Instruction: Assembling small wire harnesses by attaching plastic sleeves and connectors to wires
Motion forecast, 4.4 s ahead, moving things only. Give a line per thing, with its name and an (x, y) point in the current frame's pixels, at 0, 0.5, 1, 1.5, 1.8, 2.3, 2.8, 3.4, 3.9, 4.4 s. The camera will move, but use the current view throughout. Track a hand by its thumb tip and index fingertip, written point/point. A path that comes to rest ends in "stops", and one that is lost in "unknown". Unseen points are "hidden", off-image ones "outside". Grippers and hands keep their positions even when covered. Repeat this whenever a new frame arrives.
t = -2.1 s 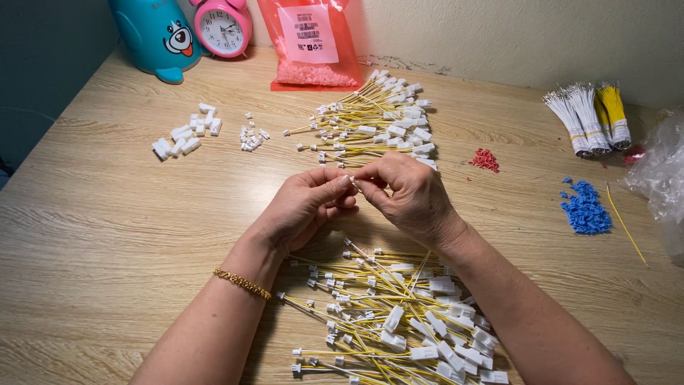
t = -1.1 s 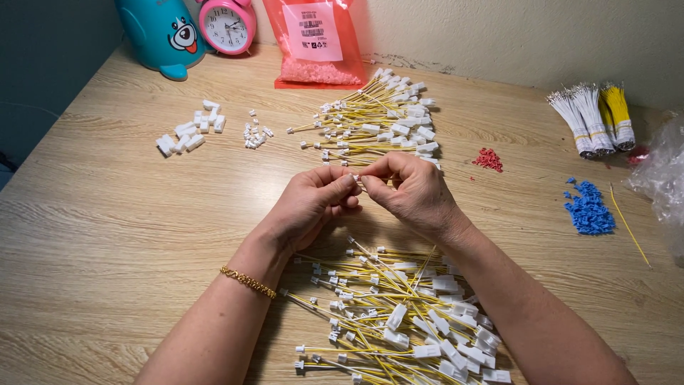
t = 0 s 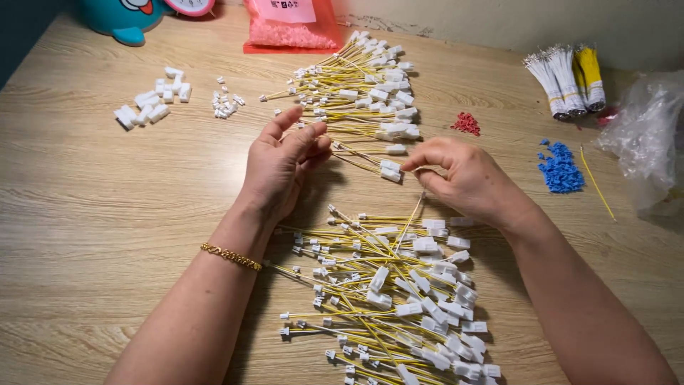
yellow wire harness with white connectors: (364, 158) (347, 135) (338, 119) stops
yellow wire harness with white connectors: hidden hidden hidden (400, 254) (389, 160) (383, 141) (385, 139) (384, 141) (385, 138) (378, 145)
left hand: (313, 127)/(302, 113) (320, 133)/(315, 117) (327, 136)/(322, 120) (326, 139)/(324, 123) (310, 119)/(327, 125) (324, 128)/(332, 130) (329, 132)/(334, 139) (321, 136)/(326, 136) stops
right hand: (418, 171)/(404, 169) (376, 153)/(370, 153) (427, 213)/(399, 213) (398, 258)/(417, 255) (409, 167)/(412, 171) (398, 149)/(399, 152) (401, 142)/(401, 143) (427, 152)/(407, 132) (423, 148)/(423, 107) (412, 161)/(403, 131)

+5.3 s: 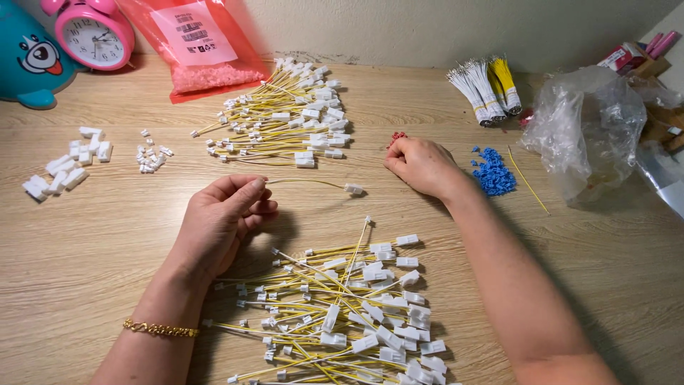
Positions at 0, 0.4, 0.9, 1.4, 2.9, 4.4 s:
yellow wire harness with white connectors: (313, 182) (316, 182) (281, 181) (275, 180) (276, 185) (273, 189)
right hand: (388, 163)/(388, 161) (376, 159)/(377, 151) (285, 179)/(278, 173) (278, 177)/(271, 174) (275, 184)/(265, 167) (270, 188)/(266, 190)

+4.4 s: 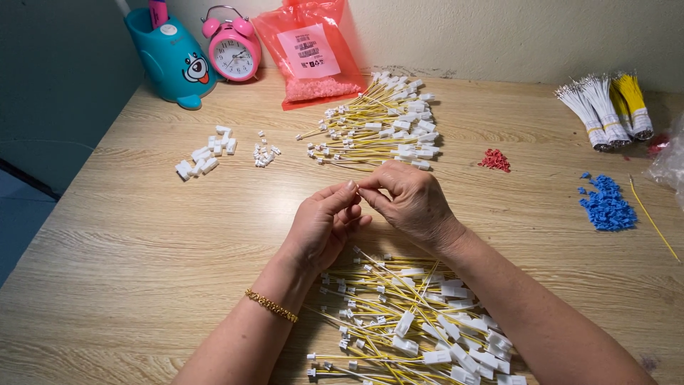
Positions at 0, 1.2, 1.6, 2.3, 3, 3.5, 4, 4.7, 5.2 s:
yellow wire harness with white connectors: (361, 190) (373, 170) stops
yellow wire harness with white connectors: hidden hidden (422, 300) (394, 179) (396, 192) (397, 189) (399, 190) (399, 182) (401, 193)
left hand: (355, 181)/(358, 188) (333, 168)/(320, 157) (341, 173)/(336, 159) (355, 174)/(363, 171) (358, 189)/(364, 180) (349, 177)/(351, 179) (348, 178)/(352, 180) (352, 167)/(355, 172) (356, 180)/(356, 184)
right hand: (360, 189)/(357, 191) (421, 260)/(416, 262) (421, 302)/(439, 300) (404, 185)/(403, 187) (400, 194)/(403, 200) (508, 160)/(486, 160) (488, 166)/(480, 160) (465, 146)/(465, 145) (469, 157)/(472, 160)

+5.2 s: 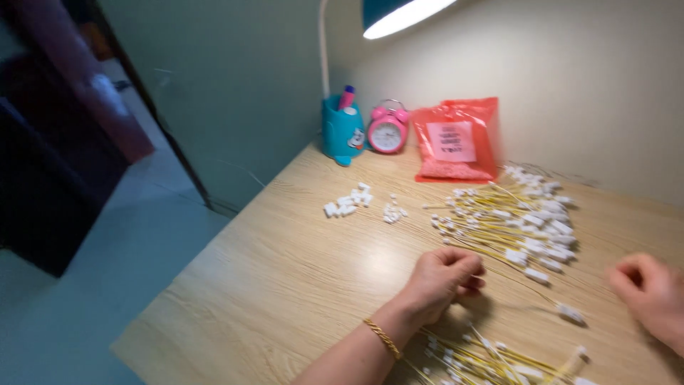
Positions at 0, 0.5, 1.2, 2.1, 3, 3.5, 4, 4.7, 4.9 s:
yellow wire harness with white connectors: (529, 288) (501, 281) (486, 265) (486, 270) (489, 273) (482, 267) (512, 275) stops
yellow wire harness with white connectors: hidden hidden hidden hidden hidden hidden outside (539, 353) (543, 307)
left hand: (481, 261)/(480, 264) (482, 259)/(482, 257) (477, 256)/(470, 248) (481, 263)/(473, 252) (487, 266)/(480, 250) (481, 261)/(471, 242) (468, 254)/(463, 234) (470, 249)/(472, 240) (472, 243)/(483, 247)
right hand: (610, 275)/(614, 280) (504, 273)/(498, 261) (495, 267)/(495, 256) (493, 271)/(495, 267) (501, 279)/(495, 270) (494, 271)/(486, 262) outside (548, 378)/outside (557, 324)/(559, 328)

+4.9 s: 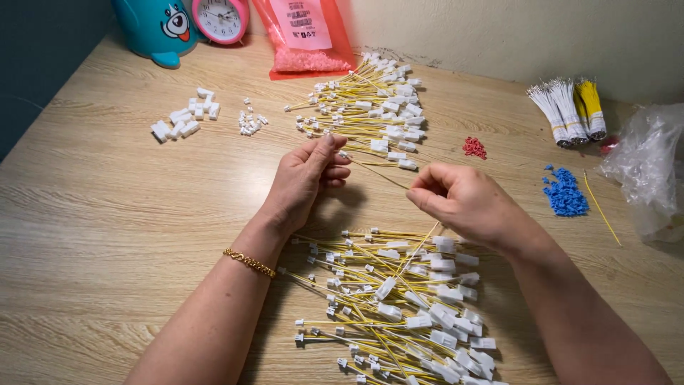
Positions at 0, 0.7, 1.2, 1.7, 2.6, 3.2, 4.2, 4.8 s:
yellow wire harness with white connectors: (400, 184) (395, 163) (383, 170) (384, 172) (385, 175) (377, 174) (358, 161) (357, 162)
left hand: (333, 136)/(345, 140) (341, 150)/(345, 150) (340, 150)/(338, 153) (342, 153)/(338, 155) (343, 154)/(342, 152) (346, 157)/(348, 154) (347, 153)/(341, 141) (350, 156)/(344, 141)
right hand: (411, 196)/(413, 199) (417, 166)/(414, 165) (485, 154)/(472, 150) (483, 159)/(469, 152) (462, 155)/(465, 150) (386, 157)/(382, 159) (359, 154)/(357, 143) (358, 157)/(359, 155)

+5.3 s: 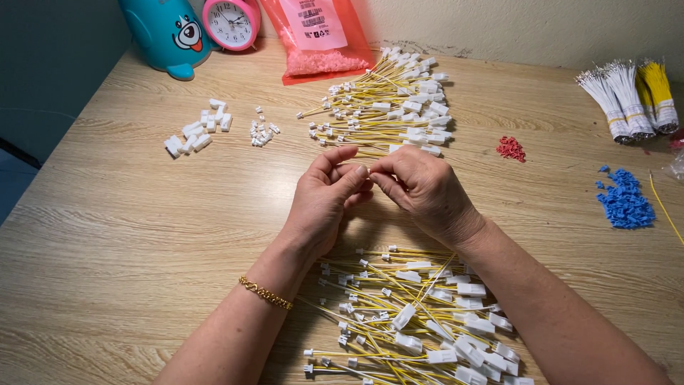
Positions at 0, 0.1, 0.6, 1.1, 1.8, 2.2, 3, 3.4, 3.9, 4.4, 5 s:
yellow wire harness with white connectors: (371, 174) (371, 175) (373, 175) (374, 176) (392, 186) (402, 191) stops
yellow wire harness with white connectors: hidden hidden hidden hidden hidden hidden (426, 315) (435, 301) (429, 193) (426, 182) (417, 190)
left hand: (363, 167)/(355, 152) (361, 167)/(354, 152) (364, 170)/(357, 154) (363, 171)/(356, 152) (360, 164)/(344, 140) (350, 159)/(336, 134) (351, 162)/(345, 139) (353, 163)/(351, 143) (368, 164)/(378, 163) (369, 174)/(372, 166) (367, 177)/(367, 167)
right hand: (372, 174)/(369, 173) (372, 173)/(369, 173) (372, 172)/(369, 172) (381, 180)/(377, 176) (394, 206)/(392, 197) (423, 329)/(443, 315) (431, 318)/(450, 314) (437, 306)/(454, 311) (443, 194)/(445, 193) (434, 183)/(434, 182) (424, 193)/(422, 191)

